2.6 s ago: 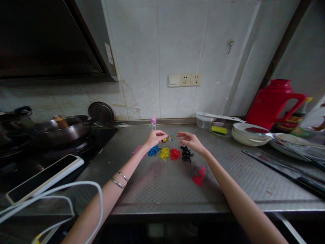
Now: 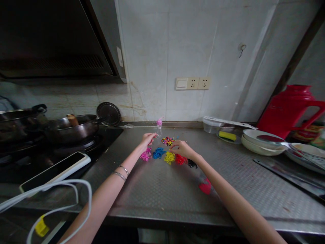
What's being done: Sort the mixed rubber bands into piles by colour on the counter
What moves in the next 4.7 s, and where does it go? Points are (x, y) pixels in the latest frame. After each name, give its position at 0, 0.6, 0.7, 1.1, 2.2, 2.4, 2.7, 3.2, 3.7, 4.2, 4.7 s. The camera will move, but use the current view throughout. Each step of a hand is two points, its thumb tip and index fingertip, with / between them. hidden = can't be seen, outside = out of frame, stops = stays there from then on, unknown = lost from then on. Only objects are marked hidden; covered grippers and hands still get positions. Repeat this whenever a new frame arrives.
pink rubber band: hidden (163, 141) (163, 141) (160, 139) (143, 145) hidden hidden hidden hidden hidden hidden
left hand: (156, 134)/(157, 135) (165, 144)/(164, 145) (164, 142)/(164, 144) (161, 139)/(161, 140) (144, 145)/(144, 147) (145, 143)/(145, 145) (145, 141)/(146, 143) (145, 141)/(146, 143) (146, 142)/(148, 144) (154, 145)/(155, 146) (163, 144)/(162, 144)
right hand: (170, 151)/(170, 151) (179, 143)/(179, 145) (179, 143)/(179, 146) (181, 143)/(182, 146) (180, 142)/(180, 142) (177, 144)/(178, 143) (177, 143)/(176, 144) (170, 141)/(169, 142) (167, 142)/(164, 141) (187, 140)/(185, 140) (187, 140)/(185, 140)

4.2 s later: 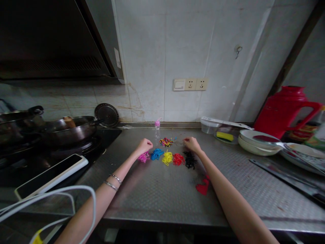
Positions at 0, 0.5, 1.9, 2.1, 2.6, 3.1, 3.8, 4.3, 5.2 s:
blue rubber band: hidden hidden (176, 139) (176, 138) (175, 138) (173, 138) (161, 145) hidden hidden
left hand: (152, 146)/(153, 147) (161, 145)/(161, 145) (153, 144)/(154, 143) (152, 142)/(153, 141) (152, 144)/(153, 143) (151, 144)/(152, 143) (152, 145)/(154, 145) (152, 145)/(154, 145) (164, 144)/(165, 145)
right hand: (185, 141)/(183, 141) (185, 141)/(183, 141) (180, 140)/(177, 139) (178, 140)/(176, 137) (178, 140)/(175, 140) (175, 139)/(173, 138) (165, 147)/(161, 147) (184, 145)/(181, 145) (191, 148)/(188, 147)

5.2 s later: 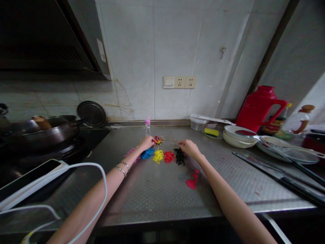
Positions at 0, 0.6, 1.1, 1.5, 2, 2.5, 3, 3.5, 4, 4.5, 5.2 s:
red rubber band: hidden (153, 139) (153, 138) (164, 139) (168, 143) (168, 150) hidden hidden hidden hidden hidden
pink rubber band: hidden hidden hidden (165, 140) (169, 143) (175, 140) (174, 141) (165, 139) (128, 144) hidden hidden
left hand: (154, 143)/(156, 143) (152, 139)/(154, 140) (153, 139)/(153, 138) (162, 139)/(163, 139) (168, 144)/(170, 143) (168, 151)/(169, 150) (160, 138)/(160, 137) (131, 134)/(131, 134) (129, 132)/(129, 133) (129, 134)/(129, 134) (135, 147)/(135, 147)
right hand: (182, 146)/(179, 145) (181, 146)/(179, 145) (182, 146)/(179, 145) (172, 145)/(171, 136) (170, 145)/(167, 144) (176, 140)/(174, 140) (175, 141)/(175, 141) (166, 140)/(165, 140) (129, 149)/(127, 144) (164, 143)/(161, 144) (166, 151)/(162, 151)

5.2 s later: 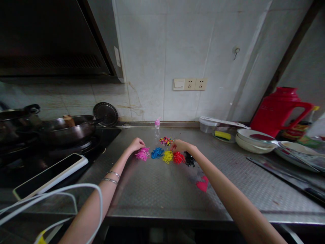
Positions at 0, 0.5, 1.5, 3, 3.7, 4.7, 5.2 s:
left hand: (145, 146)/(145, 147) (145, 144)/(146, 144) (158, 143)/(159, 144) (159, 143)/(158, 145) (144, 145)/(144, 147) (142, 142)/(142, 144) (142, 143)/(143, 144)
right hand: (175, 152)/(171, 151) (176, 148)/(171, 147) (186, 144)/(183, 142) (186, 146)/(183, 145) (185, 147)/(182, 146) (174, 142)/(173, 142) (168, 140)/(167, 140)

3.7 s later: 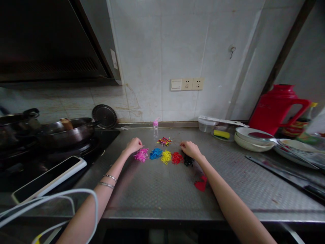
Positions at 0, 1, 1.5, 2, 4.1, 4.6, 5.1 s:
blue rubber band: hidden (170, 141) (166, 138) (155, 147) hidden hidden hidden
left hand: (143, 146)/(142, 148) (140, 143)/(141, 145) (140, 144)/(141, 145) (141, 144)/(142, 146) (152, 142)/(154, 142) (155, 142)/(156, 142) (157, 143)/(158, 143)
right hand: (183, 147)/(181, 146) (172, 142)/(171, 142) (166, 141)/(166, 140) (158, 151)/(155, 146) unknown

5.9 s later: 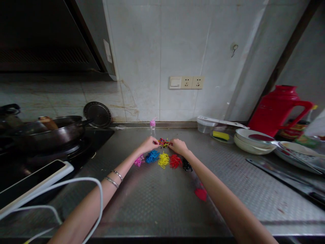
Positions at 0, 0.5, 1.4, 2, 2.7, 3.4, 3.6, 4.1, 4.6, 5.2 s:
yellow rubber band: (159, 144) (162, 150) (165, 145) (167, 144) (167, 149) hidden hidden hidden hidden hidden
left hand: (159, 146)/(160, 146) (162, 152)/(163, 153) (165, 148)/(164, 147) (165, 145)/(165, 146) (167, 149)/(167, 150) (160, 141)/(160, 142) (145, 137)/(145, 138) (142, 141)/(142, 141) (145, 139)/(146, 140) (148, 141)/(148, 141)
right hand: (169, 146)/(170, 145) (171, 145)/(171, 145) (171, 146)/(171, 147) (172, 145)/(171, 145) (176, 144)/(175, 145) (178, 145)/(177, 146) (176, 146)/(174, 145) (169, 144)/(168, 145) (171, 142)/(170, 144) (169, 150)/(165, 150)

